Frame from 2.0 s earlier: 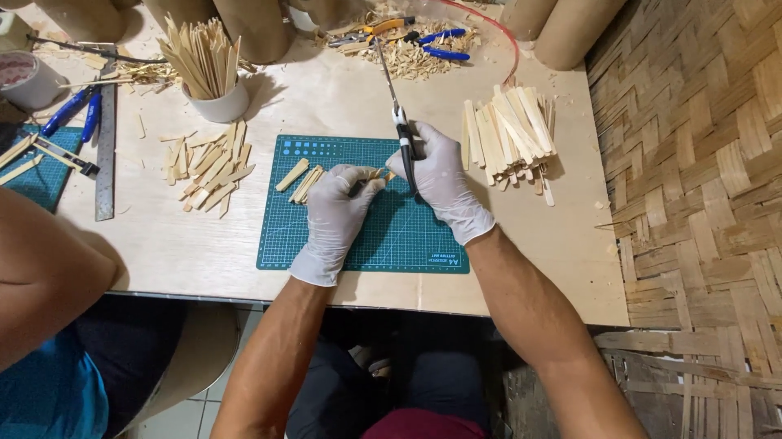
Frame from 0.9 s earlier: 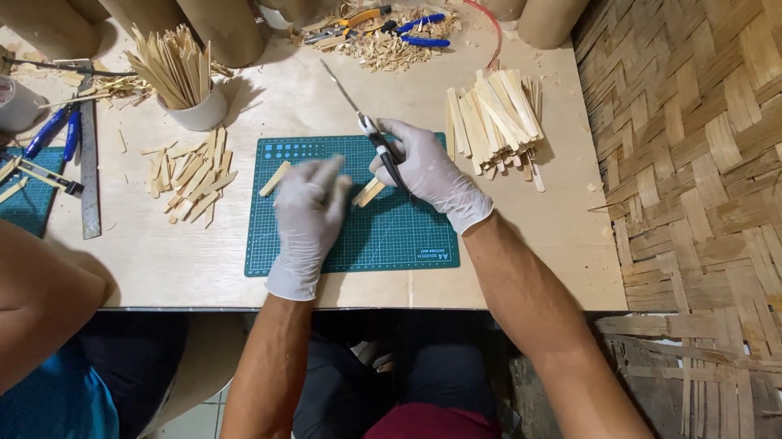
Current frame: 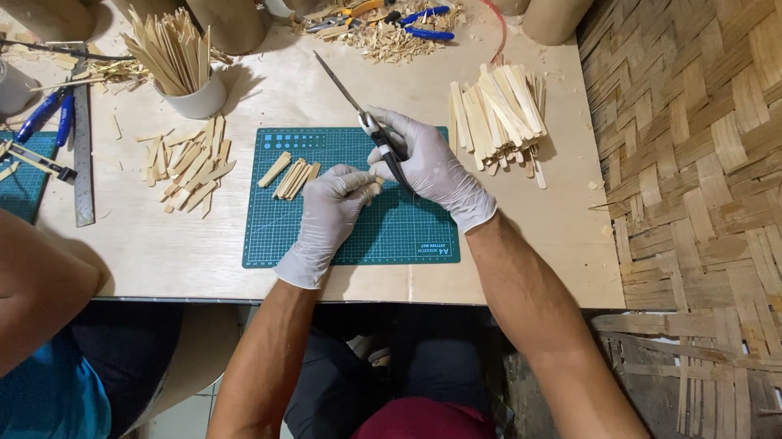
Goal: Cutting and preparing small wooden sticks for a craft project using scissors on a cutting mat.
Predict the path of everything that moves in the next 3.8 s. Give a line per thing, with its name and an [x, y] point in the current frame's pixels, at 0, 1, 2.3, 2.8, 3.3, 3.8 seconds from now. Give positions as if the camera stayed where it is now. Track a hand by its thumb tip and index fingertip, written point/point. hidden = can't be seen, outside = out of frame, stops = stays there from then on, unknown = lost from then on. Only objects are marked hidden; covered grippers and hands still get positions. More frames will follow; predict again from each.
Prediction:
black and white scissors: [368, 122] [375, 113] [352, 138] [356, 134] [381, 112] [363, 131]
small bunch of short wooden sticks: [371, 187] [372, 171] [335, 154] [339, 154] [332, 156] [330, 156]
left hand: [383, 187]/[378, 178] [379, 173]/[375, 169] [350, 156]/[349, 163] [353, 158]/[346, 142] [327, 149]/[334, 143] [324, 148]/[333, 144]
right hand: [367, 173]/[364, 111] [366, 161]/[371, 124] [354, 162]/[354, 118] [350, 167]/[354, 122] [361, 164]/[367, 126] [346, 172]/[357, 128]

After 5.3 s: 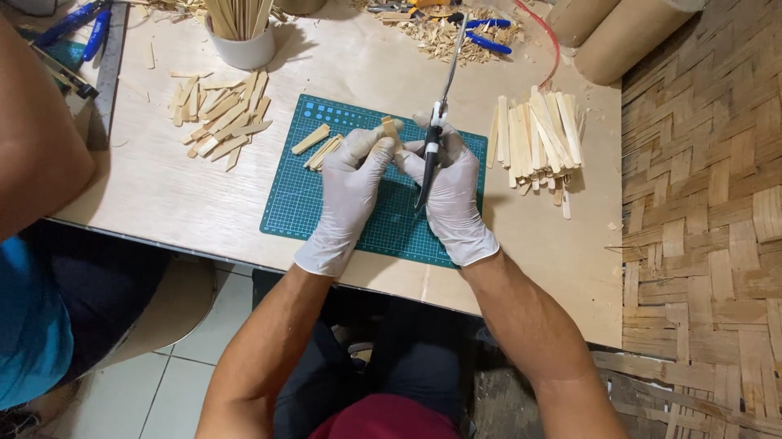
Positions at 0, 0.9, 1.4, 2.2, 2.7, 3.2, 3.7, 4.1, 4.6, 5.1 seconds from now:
black and white scissors: [437, 116] [407, 122] [360, 204] [341, 270] [336, 278] [328, 286] [334, 286] [387, 181] [398, 145] [398, 145]
small bunch of short wooden sticks: [391, 134] [372, 135] [306, 208] [298, 267] [291, 278] [295, 283] [305, 285] [310, 263] [355, 212] [346, 145]
left hand: [392, 137]/[396, 125] [374, 134]/[383, 134] [305, 215]/[310, 200] [293, 275]/[305, 270] [289, 283]/[299, 281] [298, 291]/[310, 285] [302, 291]/[316, 285] [311, 267]/[315, 255] [361, 215]/[357, 203] [350, 151]/[346, 137]
right hand: [392, 151]/[416, 117] [382, 165]/[395, 127] [373, 250]/[360, 214] [354, 313]/[344, 272] [351, 317]/[340, 281] [337, 331]/[328, 282] [348, 324]/[332, 279] [385, 224]/[398, 186] [365, 222]/[353, 200] [404, 163]/[400, 147]

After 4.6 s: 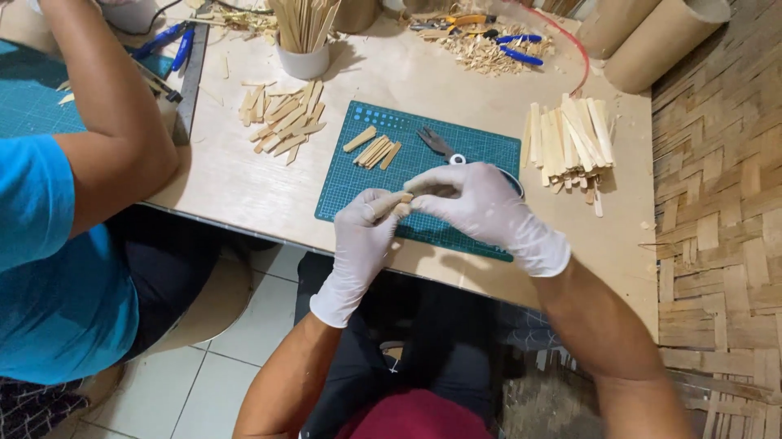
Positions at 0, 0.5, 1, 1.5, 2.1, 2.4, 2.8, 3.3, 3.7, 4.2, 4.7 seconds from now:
small bunch of short wooden sticks: [404, 198] [392, 144] [418, 137] [436, 164] [439, 159] [439, 163] [440, 162] [442, 162] [439, 159] [395, 123] [404, 130]
short flat wooden stick: hidden [441, 163] [440, 164] [440, 168] [440, 159] [440, 163] [441, 162] [443, 162] [441, 159] [432, 159] [407, 130]
left hand: [409, 202]/[405, 192] [396, 150]/[392, 137] [423, 142]/[422, 131] [436, 165]/[443, 157] [441, 169]/[439, 158] [441, 169]/[438, 156] [439, 169]/[436, 159] [438, 168]/[437, 160] [433, 165]/[438, 156] [402, 127]/[399, 115] [412, 140]/[408, 129]
right hand: [416, 204]/[405, 185] [447, 157]/[445, 143] [444, 156]/[441, 144] [442, 158]/[442, 148] [440, 165]/[440, 139] [437, 169]/[438, 147] [439, 167]/[440, 146] [440, 166]/[438, 147] [442, 161]/[438, 145] [440, 153]/[432, 135] [403, 127]/[406, 114]

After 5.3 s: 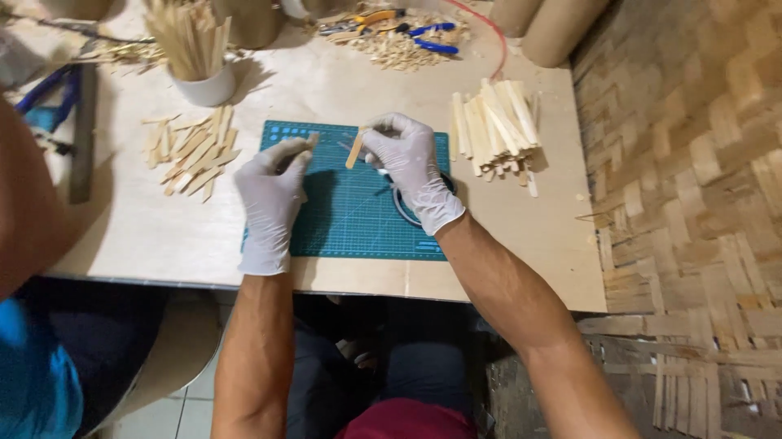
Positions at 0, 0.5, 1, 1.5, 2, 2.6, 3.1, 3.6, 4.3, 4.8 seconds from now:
small bunch of short wooden sticks: [313, 140] [390, 160] [378, 127] [392, 147] [394, 147] [386, 139] [388, 145] [355, 165] [355, 180] [357, 177]
long wooden popsicle stick: hidden hidden [510, 118] [425, 130] [398, 128] [375, 113] [374, 126] [341, 140] [342, 163] [330, 158]
short flat wooden stick: [356, 148] [390, 160] hidden hidden hidden hidden hidden hidden hidden hidden
left hand: [311, 152]/[311, 141] [387, 160]/[397, 148] [388, 126]/[385, 124] [397, 150]/[391, 136] [400, 157]/[396, 148] [399, 143]/[390, 119] [397, 145]/[390, 135] [361, 160]/[355, 152] [356, 179]/[353, 170] [361, 163]/[358, 166]
right hand: [362, 137]/[363, 127] [396, 142]/[394, 127] [501, 129]/[503, 127] [426, 133]/[428, 124] [401, 151]/[400, 141] [384, 151]/[390, 141] [382, 157]/[389, 148] [382, 171]/[377, 159] [359, 194]/[360, 180] [362, 188]/[361, 175]

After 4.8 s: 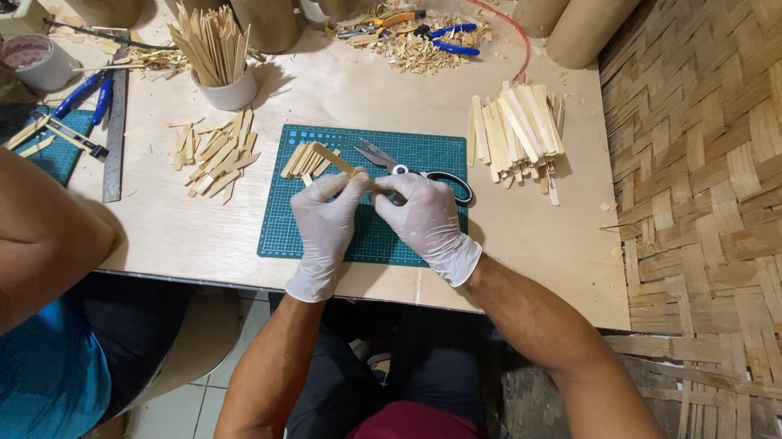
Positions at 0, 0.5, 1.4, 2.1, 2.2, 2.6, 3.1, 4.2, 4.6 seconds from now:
black and white scissors: [400, 171] [400, 171] [389, 181] [427, 199] [439, 221] [413, 283] [381, 261] [365, 247] [381, 245]
small bunch of short wooden sticks: [369, 184] [356, 184] [355, 203] [343, 214] [349, 215] [368, 223] [377, 224] [360, 232] [359, 236]
long wooden popsicle stick: [342, 165] [326, 162] [353, 161] [365, 179] [374, 186] [401, 199] [412, 204] [403, 213] [400, 219]
left hand: [373, 169]/[369, 173] [355, 170]/[351, 185] [357, 191]/[363, 188] [344, 215]/[353, 208] [347, 220]/[358, 216] [369, 228]/[379, 223] [381, 230]/[391, 225] [382, 225]/[390, 227] [384, 230]/[389, 235]
right hand: [374, 195]/[373, 181] [363, 195]/[363, 185] [422, 212]/[432, 188] [444, 246]/[445, 200] [450, 270]/[449, 227] [443, 326]/[438, 284] [404, 293]/[411, 262] [385, 274]/[393, 285] [380, 262]/[387, 276]

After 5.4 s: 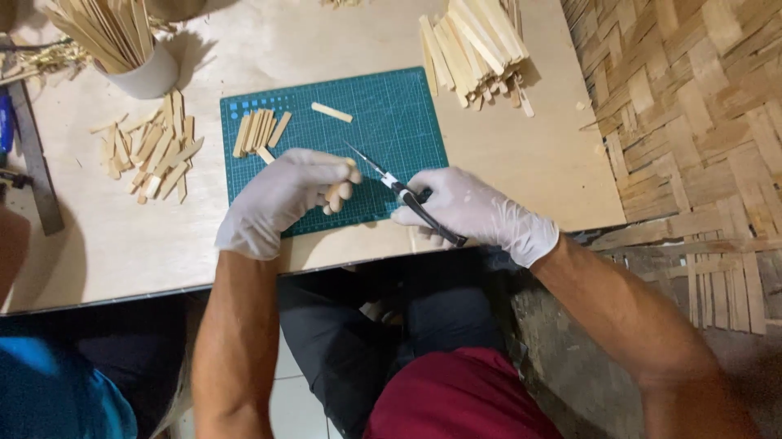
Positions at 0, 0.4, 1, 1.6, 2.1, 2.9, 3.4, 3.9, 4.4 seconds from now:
black and white scissors: [391, 182] [399, 125] [404, 179] stops
small bunch of short wooden sticks: [335, 188] [295, 87] [281, 87] [318, 102] [336, 109] [319, 104] [325, 103] [325, 108] [295, 103]
long wooden popsicle stick: [331, 112] [331, 112] [331, 112] [338, 111] [339, 107] [321, 105] [324, 103] [325, 110] [335, 154]
left hand: [354, 171]/[364, 175] [301, 92]/[302, 85] [293, 90]/[286, 88] [329, 108]/[320, 99] [347, 118]/[340, 108] [338, 110]/[328, 106] [339, 114]/[328, 97] [333, 112]/[323, 98] [296, 100]/[290, 86]
right hand: [391, 221]/[402, 203] [419, 164]/[433, 142] [354, 126]/[355, 122] [347, 100]/[343, 98] [342, 98]/[331, 87] [335, 129]/[327, 103] [327, 117]/[323, 102] [326, 126]/[324, 105] [326, 127]/[319, 101]

